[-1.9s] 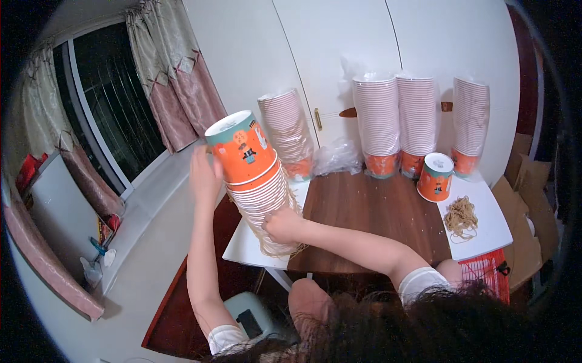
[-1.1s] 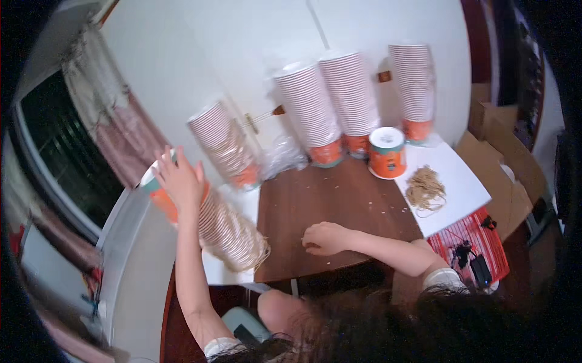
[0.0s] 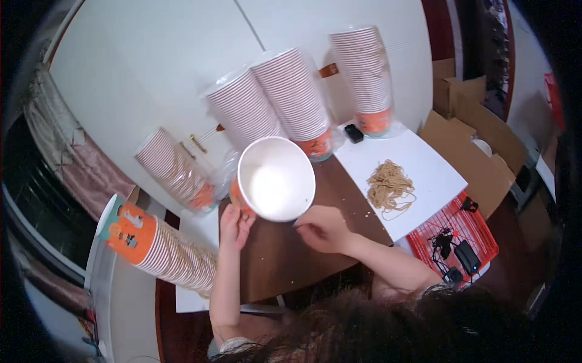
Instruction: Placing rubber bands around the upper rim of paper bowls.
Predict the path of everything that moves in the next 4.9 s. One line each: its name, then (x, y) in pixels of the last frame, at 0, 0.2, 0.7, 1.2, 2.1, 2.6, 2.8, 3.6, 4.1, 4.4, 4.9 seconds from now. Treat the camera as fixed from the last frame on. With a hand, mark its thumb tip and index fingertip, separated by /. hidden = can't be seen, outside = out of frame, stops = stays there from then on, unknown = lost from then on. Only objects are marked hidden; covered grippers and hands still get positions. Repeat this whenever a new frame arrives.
orange and teal paper bowl: (273, 180) (257, 218) (278, 239) (298, 251) (293, 252) stops
tan twine string: hidden hidden hidden hidden (367, 181) (309, 134) (290, 197) (284, 208) (294, 204) (275, 244) (276, 246)
left hand: (237, 206)/(239, 202) (227, 238)/(227, 225) (253, 249)/(258, 241) (274, 260)/(272, 239) (268, 260)/(257, 242) (279, 260)/(269, 241) (267, 243)/(261, 229) (257, 246)/(257, 245) (258, 246)/(260, 245) (271, 246)/(269, 243) (272, 252)/(269, 247)
right hand: (300, 229)/(300, 224) (307, 207)/(310, 191) (304, 211)/(293, 197) (303, 210)/(299, 211) (359, 164)/(361, 166) (278, 77)/(281, 81) (256, 172)/(257, 172) (311, 172)/(313, 173) (334, 155)/(334, 158) (279, 241)/(275, 228) (280, 245)/(282, 241)

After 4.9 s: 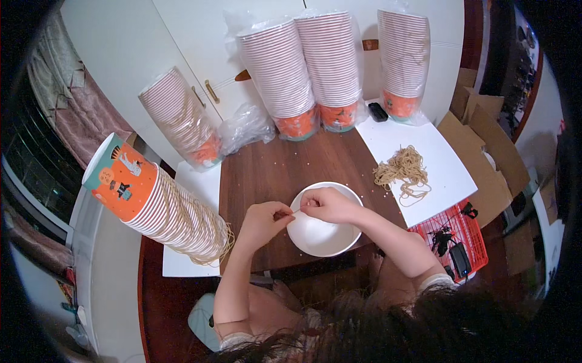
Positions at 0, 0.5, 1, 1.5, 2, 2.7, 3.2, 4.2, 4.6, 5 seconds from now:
tan twine string: (296, 212) (296, 213) (304, 219) (298, 216) (294, 219) (292, 219) (285, 221) (294, 210) (290, 205) (279, 225)
left hand: (292, 218)/(289, 212) (290, 216)/(291, 214) (290, 218)/(286, 217) (284, 215)/(287, 213) (282, 217)/(290, 217) (284, 227)/(286, 223) (268, 218)/(270, 219) (287, 209)/(290, 210) (283, 208)/(286, 208) (279, 218)/(278, 212)
right hand: (303, 211)/(303, 208) (298, 215)/(298, 210) (297, 215)/(297, 212) (300, 219)/(300, 217) (297, 218)/(296, 217) (294, 220)/(292, 219) (303, 221)/(301, 218) (303, 207)/(299, 205) (298, 213)/(299, 209) (286, 233)/(287, 228)

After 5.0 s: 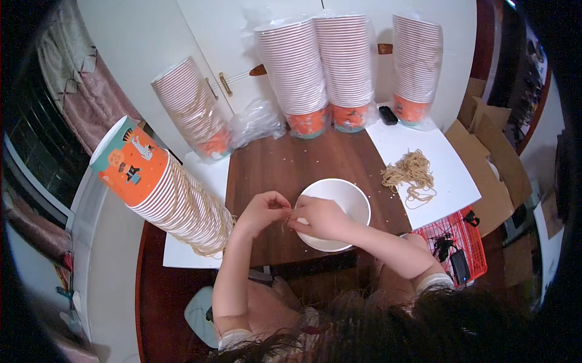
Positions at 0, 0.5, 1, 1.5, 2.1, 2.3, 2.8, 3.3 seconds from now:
tan twine string: (288, 219) (292, 207) (290, 206) (288, 209) (289, 205) (289, 206) (289, 205) (292, 213)
right hand: (295, 227)/(296, 222) (294, 215)/(292, 209) (295, 215)/(296, 211) (294, 215)/(294, 211) (296, 213)/(296, 209) stops

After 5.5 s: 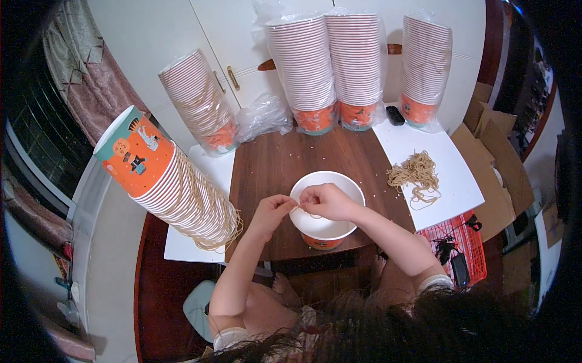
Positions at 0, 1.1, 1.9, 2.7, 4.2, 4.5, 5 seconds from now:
tan twine string: (305, 212) (303, 201) (298, 202) stops
right hand: (303, 207)/(304, 204) (297, 190)/(297, 191) (298, 203)/(301, 198) (302, 206)/(302, 204) (298, 202)/(300, 200) (297, 204)/(299, 201) (299, 199)/(299, 197)

